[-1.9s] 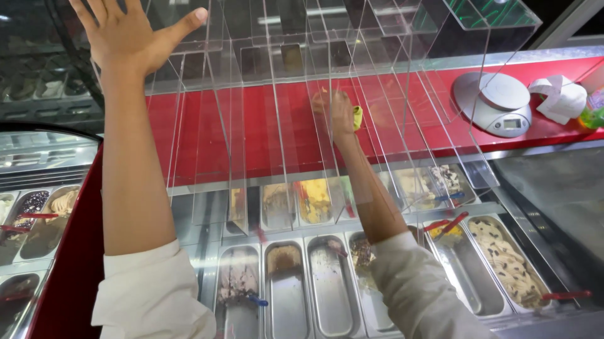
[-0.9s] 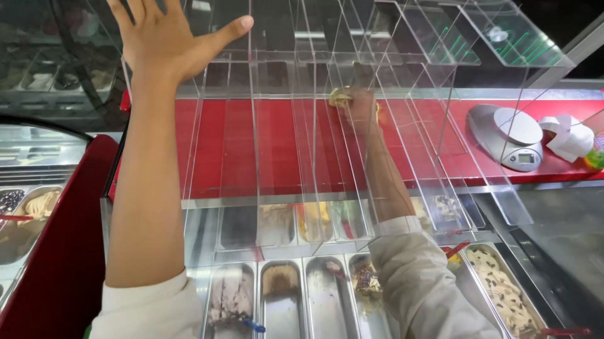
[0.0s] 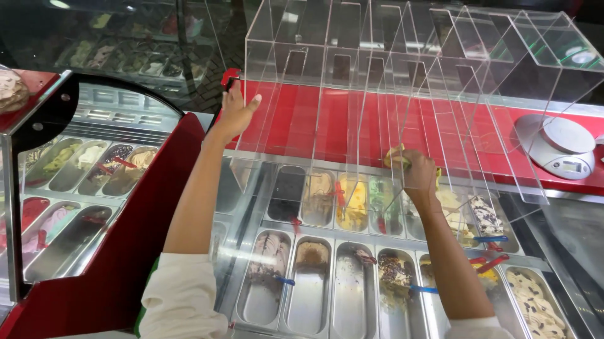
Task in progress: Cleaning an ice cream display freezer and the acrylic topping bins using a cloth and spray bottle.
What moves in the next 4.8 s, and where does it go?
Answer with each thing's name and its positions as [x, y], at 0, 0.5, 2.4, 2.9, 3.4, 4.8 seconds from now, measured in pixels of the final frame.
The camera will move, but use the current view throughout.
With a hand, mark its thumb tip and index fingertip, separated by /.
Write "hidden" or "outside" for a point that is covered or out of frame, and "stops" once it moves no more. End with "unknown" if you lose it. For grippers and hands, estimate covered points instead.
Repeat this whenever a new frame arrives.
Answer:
yellow-green cloth: [400, 158] [397, 103] [435, 107] [454, 165] [458, 142] [492, 173]
right hand: [403, 161]/[397, 154] [393, 99]/[387, 95] [439, 108]/[437, 100] [453, 172]/[453, 162] [464, 137]/[455, 134] [470, 149]/[470, 151]

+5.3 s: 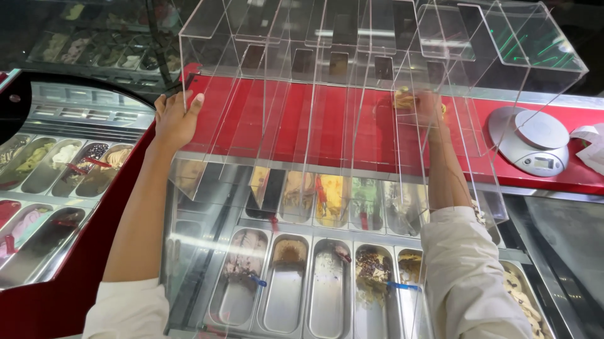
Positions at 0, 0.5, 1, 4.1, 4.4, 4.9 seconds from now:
yellow-green cloth: [410, 102] [432, 173] [428, 231] [442, 197] [423, 184] [443, 256]
left hand: [201, 99]/[191, 93] [204, 93]/[196, 91] [204, 94]/[193, 97] [193, 99]/[198, 102] [204, 95]/[202, 94] [184, 99]/[179, 116]
right hand: [409, 101]/[404, 96] [421, 171]/[410, 167] [432, 242]/[414, 230] [446, 218]/[453, 183] [426, 182]/[417, 177] [452, 247]/[451, 240]

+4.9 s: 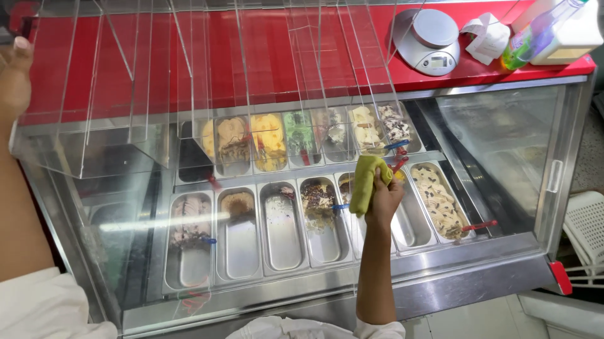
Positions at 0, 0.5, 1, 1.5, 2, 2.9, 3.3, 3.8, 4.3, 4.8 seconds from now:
yellow-green cloth: [367, 181] [314, 156] [164, 166] [250, 168] [348, 149] [110, 170] [228, 162] [358, 158] [431, 232] [390, 246]
left hand: [24, 57]/[32, 83] [16, 34]/[20, 42] [42, 29]/[45, 27] [40, 41]/[54, 44] [11, 33]/[10, 35] [16, 40]/[27, 41] [20, 41]/[26, 42] [7, 42]/[4, 44] [31, 39]/outside [300, 221]/[305, 229]
right hand: [374, 171]/[373, 165] [332, 152]/[325, 143] [179, 159]/[168, 158] [259, 161]/[249, 156] [363, 143]/[352, 139] [114, 158]/[104, 154] [232, 153]/[222, 149] [368, 152]/[360, 148] [444, 222]/[436, 209] [401, 242]/[390, 229]

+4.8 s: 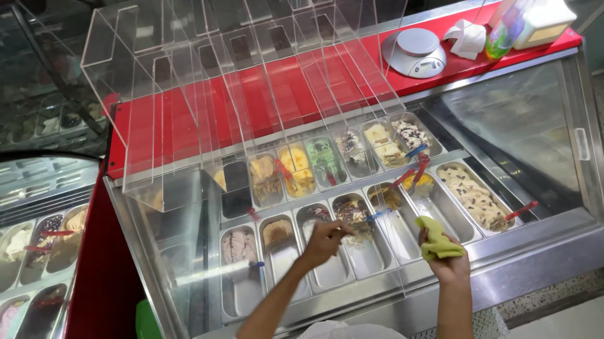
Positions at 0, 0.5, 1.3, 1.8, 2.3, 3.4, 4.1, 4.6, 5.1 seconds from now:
yellow-green cloth: [437, 241] [446, 200] [457, 191] [471, 175] [485, 191] outside outside outside outside
green spray bottle: [506, 32] [506, 32] [506, 32] [519, 36] [545, 217] outside outside outside outside
left hand: [347, 227]/[352, 234] [449, 203]/[446, 192] [455, 174]/[473, 162] [449, 173]/[480, 157] [492, 207]/[480, 174] outside outside outside outside
right hand: [447, 234]/[432, 226] [455, 201]/[455, 181] [545, 76]/[550, 69] outside [563, 175]/[539, 164] outside outside outside outside

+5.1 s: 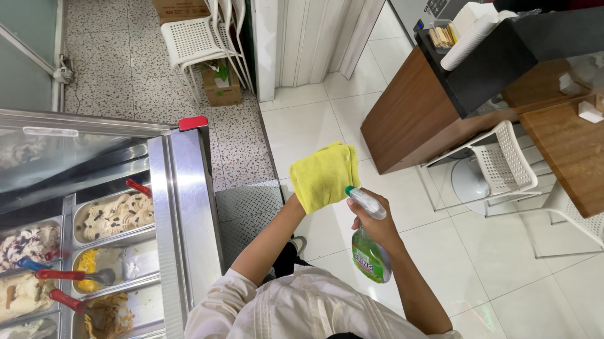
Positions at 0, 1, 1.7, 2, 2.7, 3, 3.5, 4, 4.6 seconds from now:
yellow-green cloth: [325, 176] [323, 176] [316, 175] [313, 176] [286, 189] [216, 235] outside outside outside
green spray bottle: [369, 243] [368, 242] [362, 240] [360, 239] [345, 243] [303, 209] [206, 169] [200, 185] [200, 185]
left hand: [325, 167]/[337, 164] [323, 166]/[337, 163] [319, 167]/[329, 159] [313, 164]/[326, 162] [304, 190]/[301, 168] [199, 231]/[208, 215] outside/[180, 318] [159, 331]/[154, 318] outside
right hand: [347, 199]/[346, 200] [346, 199]/[347, 202] [342, 197]/[341, 199] [338, 197]/[338, 201] [311, 213]/[315, 215] [275, 183]/[280, 184] [176, 150]/[182, 144] [191, 195]/[216, 165] outside

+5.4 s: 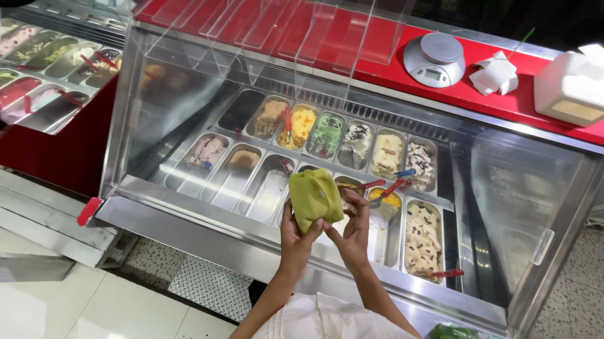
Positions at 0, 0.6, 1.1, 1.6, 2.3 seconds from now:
yellow-green cloth: [315, 199] [373, 39] outside [338, 23] [376, 250]
left hand: [320, 220]/[301, 194] [251, 102]/[235, 41] outside [250, 52]/[226, 17] [295, 162]/[273, 139]
right hand: [325, 221]/[345, 195] [366, 47]/[368, 37] outside [337, 23]/[337, 19] [375, 257]/[374, 242]

